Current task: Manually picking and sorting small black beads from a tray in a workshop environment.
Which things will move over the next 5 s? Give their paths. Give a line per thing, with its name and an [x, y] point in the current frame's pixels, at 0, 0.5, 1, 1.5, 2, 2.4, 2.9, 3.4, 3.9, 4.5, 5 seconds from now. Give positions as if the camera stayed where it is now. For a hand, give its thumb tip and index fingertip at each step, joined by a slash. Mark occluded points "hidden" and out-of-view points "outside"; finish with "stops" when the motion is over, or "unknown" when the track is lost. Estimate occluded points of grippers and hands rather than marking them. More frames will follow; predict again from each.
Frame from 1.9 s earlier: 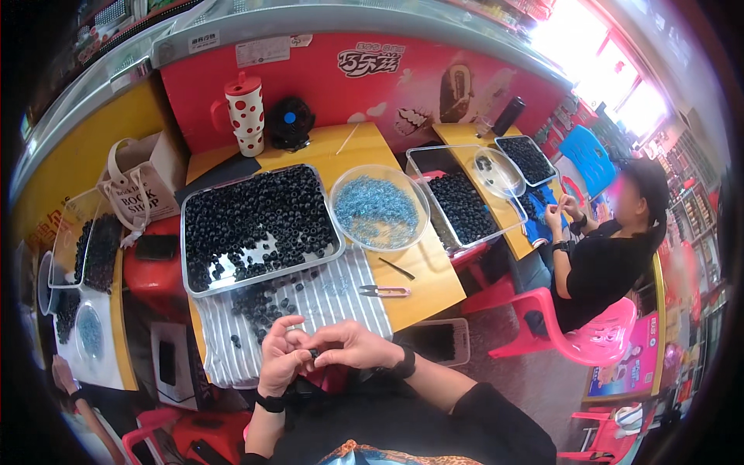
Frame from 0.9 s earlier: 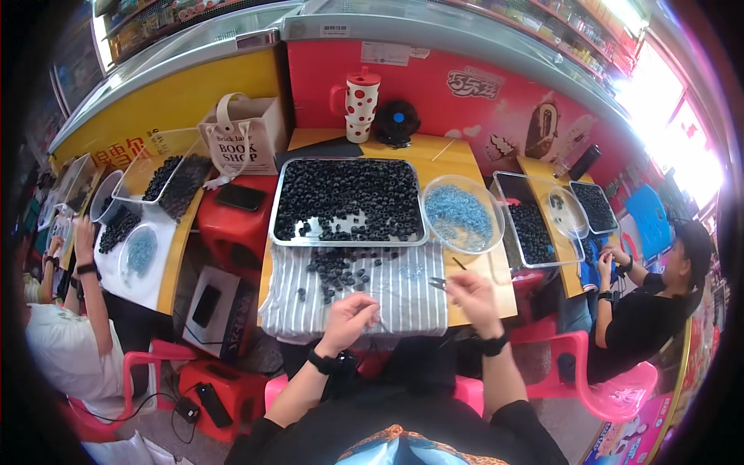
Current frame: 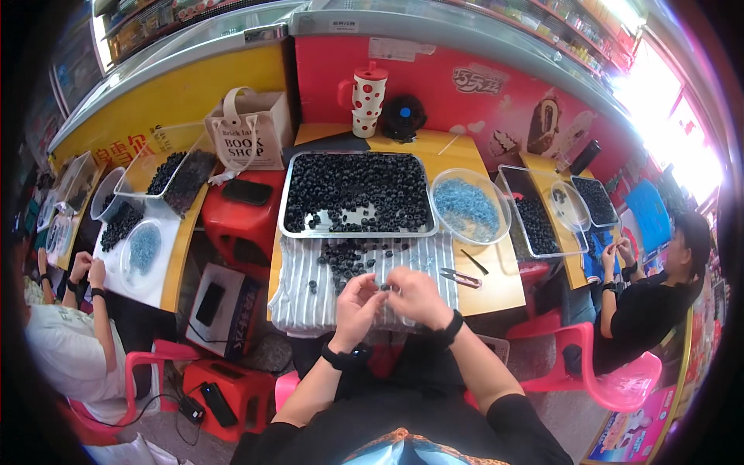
small black ring bead: [385, 287] [382, 290] [380, 294] [386, 296] [384, 297] [382, 297] [379, 298] [387, 297] [392, 301] [395, 304] [390, 323]
left hand: [379, 292]/[378, 281] [390, 307]/[393, 304] [375, 293]/[381, 286] [379, 293]/[384, 289] [386, 305]/[391, 301] [384, 306]/[390, 302] [372, 298]/[379, 289] [380, 299]/[387, 289] [383, 300]/[390, 294] [386, 306]/[390, 297] [386, 317]/[393, 301]
right hand: [390, 291]/[391, 285] [395, 311]/[395, 308] [408, 291]/[411, 286] [399, 295]/[400, 293] [396, 309]/[402, 309] [396, 305]/[403, 304] [399, 274]/[395, 263] [403, 303]/[407, 299] [398, 309]/[401, 303] [396, 312]/[397, 303] [392, 327]/[391, 316]

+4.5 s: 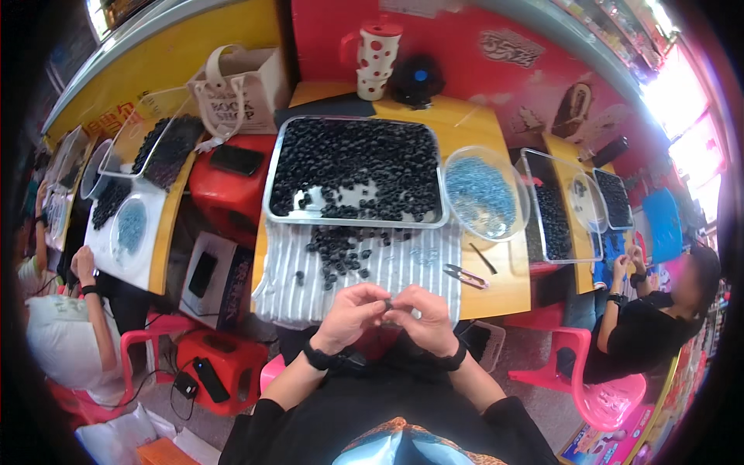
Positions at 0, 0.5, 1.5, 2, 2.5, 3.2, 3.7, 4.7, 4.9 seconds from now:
pink-handled thread snips: [465, 276] [465, 276] [465, 276] [456, 272] [398, 293] [403, 286] [456, 271] [464, 279] [464, 279]
small black ring bead: [388, 303] [381, 325] [380, 299] [379, 288] [383, 290] [374, 288] [377, 288] [379, 293] [380, 293]
thin threading wire: hidden hidden [377, 278] [385, 313] [383, 326] [381, 325] [386, 316] [381, 322] [380, 323]
left hand: [379, 304]/[384, 293] [377, 318]/[387, 298] [367, 280]/[363, 273] [374, 285]/[381, 280] [377, 294]/[385, 283] stops
right hand: [388, 314]/[391, 305] [382, 330]/[383, 319] [390, 294]/[388, 280] [464, 278]/[466, 271] [404, 297]/[397, 298] [409, 289]/[410, 287] [458, 268]/[464, 267] [387, 298]/[389, 297] [387, 297]/[389, 295]

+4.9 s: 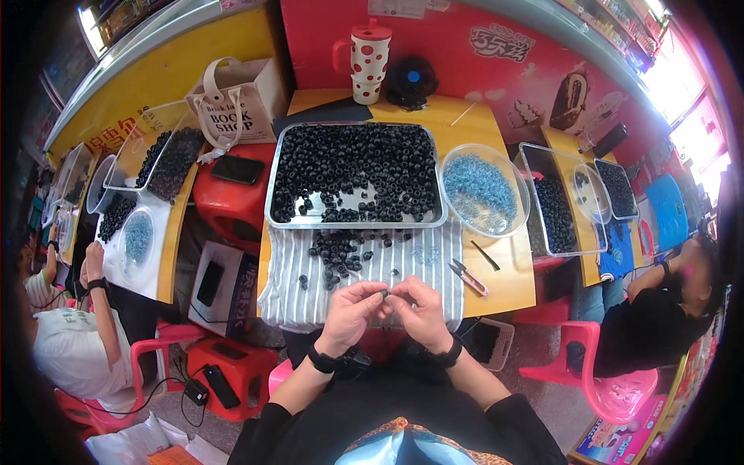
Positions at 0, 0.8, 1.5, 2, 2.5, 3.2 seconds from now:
small black ring bead: [385, 294] [385, 300] [376, 287] [356, 288] [389, 295] [391, 302]
left hand: [377, 296]/[386, 285] [376, 304]/[385, 293] [366, 289]/[375, 280] [348, 291]/[355, 281] [380, 298]/[386, 288] [384, 305]/[390, 293]
right hand: [392, 298]/[394, 295] [400, 291]/[405, 288] [404, 289]/[403, 287] [379, 289]/[383, 286] [399, 305]/[400, 297] [397, 311]/[398, 308]

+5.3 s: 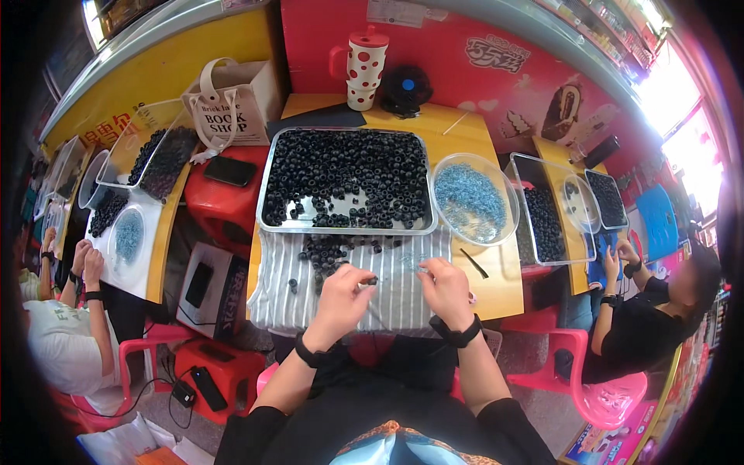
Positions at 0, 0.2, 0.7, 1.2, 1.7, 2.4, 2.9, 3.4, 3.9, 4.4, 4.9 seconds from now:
pink-handled thread snips: [471, 298] [471, 298] [471, 298] [471, 298] [450, 278] [392, 301] [393, 293] [442, 281] [457, 284] stops
small black ring bead: [372, 281] [377, 288] [375, 286] [393, 290] [373, 290] [375, 295] [381, 292] [359, 293] [363, 296] [375, 307] [365, 306]
left hand: [368, 286]/[370, 275] [377, 296]/[379, 285] [375, 292]/[377, 280] [387, 296]/[392, 285] [370, 296]/[371, 284] [375, 302]/[371, 292] [380, 300]/[374, 293] [354, 297]/[355, 287] [356, 300]/[359, 289] [370, 311]/[372, 300] [359, 311]/[359, 302]
right hand: [423, 275]/[425, 270] [414, 269]/[420, 269] [405, 286]/[408, 283] [399, 297]/[402, 294] [453, 286]/[458, 281] [393, 311]/[391, 302] [394, 302]/[397, 292] [438, 286]/[440, 276] [402, 296]/[404, 292] [384, 315]/[387, 313] [374, 312]/[376, 310]

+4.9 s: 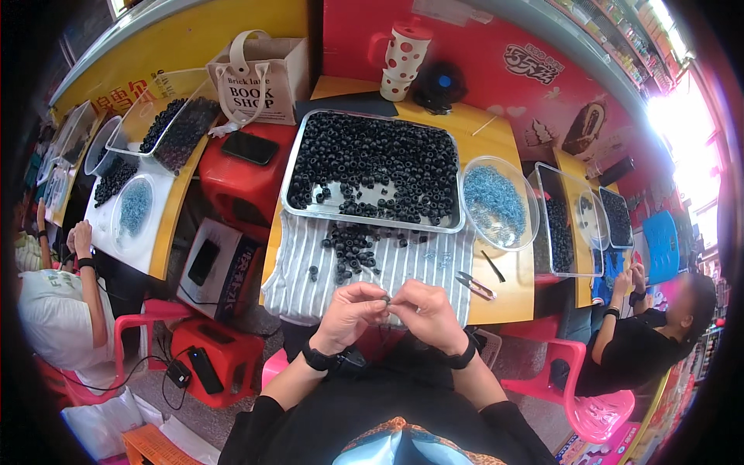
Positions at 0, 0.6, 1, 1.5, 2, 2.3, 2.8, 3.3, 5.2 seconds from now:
small black ring bead: [387, 300] [382, 308] [369, 293] [381, 294] [395, 301] [395, 304] [394, 325] hidden [410, 307]
left hand: [379, 304]/[381, 295] [375, 313]/[377, 305] [360, 298]/[364, 287] [370, 296]/[375, 286] [387, 302]/[391, 292] [388, 305]/[393, 296] [389, 322]/[399, 290] [400, 324]/[411, 298] [401, 304]/[408, 296]
right hand: [396, 307]/[399, 305] [386, 314]/[393, 310] [381, 276]/[387, 271] [391, 302]/[398, 297] [398, 309]/[405, 305] [397, 313]/[407, 309] [390, 341]/[396, 324] [399, 340]/[408, 325] [410, 320]/[416, 316]

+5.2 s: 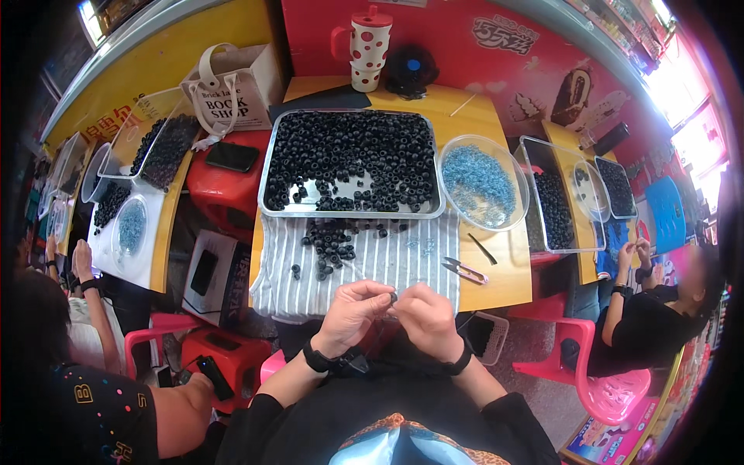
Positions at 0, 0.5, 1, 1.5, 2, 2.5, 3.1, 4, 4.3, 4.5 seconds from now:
thin threading wire: hidden hidden hidden [379, 304] [371, 290] [371, 291] hidden hidden hidden hidden
left hand: [384, 296]/[391, 287] [387, 301]/[394, 277] [388, 301]/[398, 285] [363, 286]/[366, 280] [352, 265]/[352, 261] [348, 259]/[343, 258] [394, 278]/[400, 264] [378, 277]/[392, 272] [379, 283]/[394, 278] [380, 288]/[396, 285]
right hand: [394, 312]/[399, 307] [391, 315]/[389, 295] [410, 303]/[411, 290] [496, 244]/[499, 235] [403, 294]/[403, 292] [403, 295]/[406, 292] [410, 288]/[414, 286] [399, 289]/[399, 285] [394, 293]/[394, 290] [392, 296]/[392, 293]

